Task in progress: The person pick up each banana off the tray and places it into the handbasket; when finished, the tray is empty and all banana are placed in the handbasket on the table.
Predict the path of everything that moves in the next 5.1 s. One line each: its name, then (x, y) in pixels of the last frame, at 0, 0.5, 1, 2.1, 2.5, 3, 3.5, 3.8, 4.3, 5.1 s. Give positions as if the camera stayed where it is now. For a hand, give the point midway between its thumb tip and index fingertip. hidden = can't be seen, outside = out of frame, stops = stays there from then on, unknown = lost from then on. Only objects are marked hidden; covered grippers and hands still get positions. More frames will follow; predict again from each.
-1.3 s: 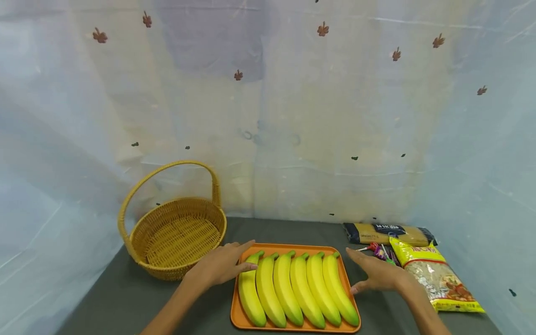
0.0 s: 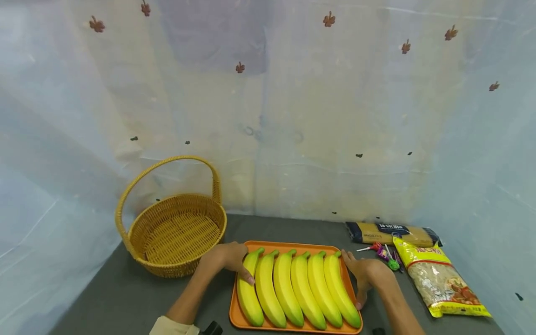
yellow banana: (246, 290) (247, 279) (228, 226) (159, 214) (158, 226) (161, 230) (164, 232) stops
left hand: (248, 273) (251, 257) (233, 204) (157, 213) (151, 221) (157, 232) (157, 241) (157, 239) (169, 223) (258, 249)

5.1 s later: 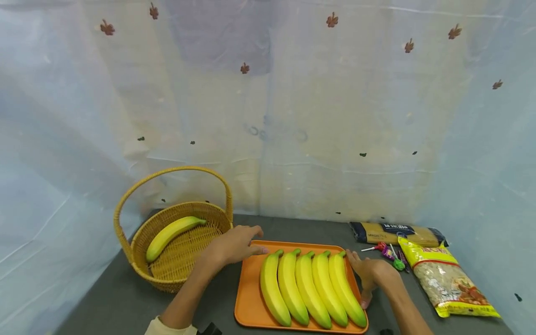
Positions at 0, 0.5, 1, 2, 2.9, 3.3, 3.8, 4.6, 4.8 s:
yellow banana: (271, 288) (270, 289) (263, 287) (211, 238) (179, 237) (179, 242) (180, 239) (176, 241) (176, 241)
left hand: (263, 247) (275, 265) (273, 260) (228, 223) (185, 233) (179, 239) (181, 236) (238, 232) (265, 249)

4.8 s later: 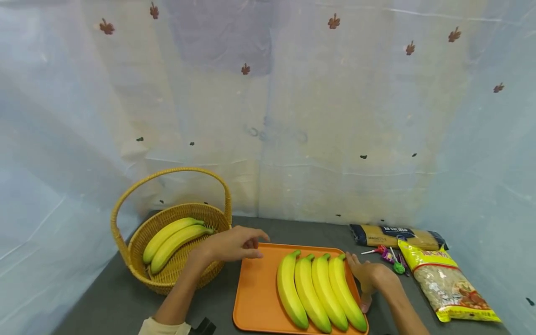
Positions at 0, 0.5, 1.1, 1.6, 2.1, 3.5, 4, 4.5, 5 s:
yellow banana: (287, 289) (288, 290) (280, 290) (272, 270) (253, 243) (186, 249) (186, 249) (183, 253) (183, 253)
left hand: (264, 251) (286, 281) (288, 284) (287, 268) (264, 237) (195, 244) (200, 239) (233, 237) (290, 257)

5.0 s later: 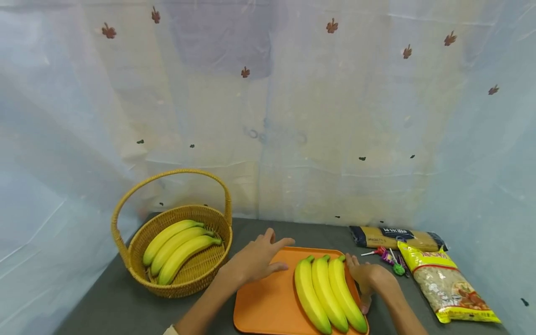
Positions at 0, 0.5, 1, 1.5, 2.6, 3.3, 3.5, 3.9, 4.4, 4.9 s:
yellow banana: (306, 295) (307, 295) (290, 292) (283, 284) (209, 221) (167, 217) (166, 222) (165, 223) (165, 223) (163, 227)
left hand: (290, 258) (309, 298) (299, 294) (296, 282) (212, 215) (166, 213) (165, 218) (163, 222) (170, 217) (218, 221)

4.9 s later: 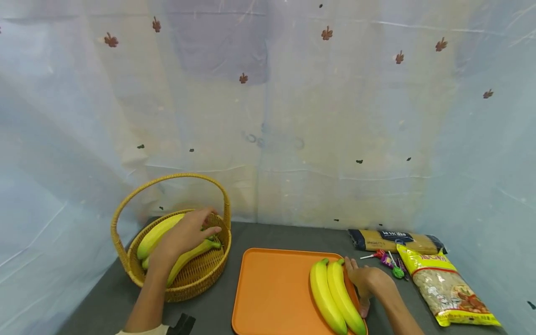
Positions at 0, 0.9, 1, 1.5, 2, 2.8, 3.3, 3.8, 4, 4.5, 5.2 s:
yellow banana: (321, 297) (321, 297) (321, 297) (322, 296) (310, 297) (284, 265) (254, 238) (206, 220) (193, 216) (174, 224) (172, 234)
left hand: (217, 224) (320, 301) (320, 308) (320, 303) (317, 303) (292, 273) (265, 233) (215, 215) (203, 213) (183, 221) (177, 232)

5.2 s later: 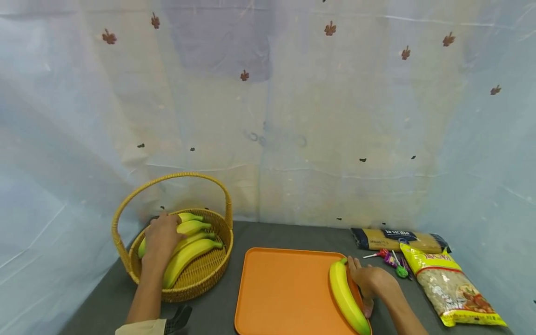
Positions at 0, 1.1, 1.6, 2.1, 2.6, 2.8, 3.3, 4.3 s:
yellow banana: (173, 234) (179, 244) stops
yellow banana: (343, 298) (343, 298) (343, 297) (321, 286) (296, 273) (280, 257) (186, 211) (174, 224)
left hand: (179, 231) (296, 251) (346, 312) (330, 304) (296, 275) (279, 258) (186, 215) (193, 219)
right hand: (354, 287) (353, 287) (353, 288) (352, 287) (354, 287) (352, 286) (352, 287) (342, 273)

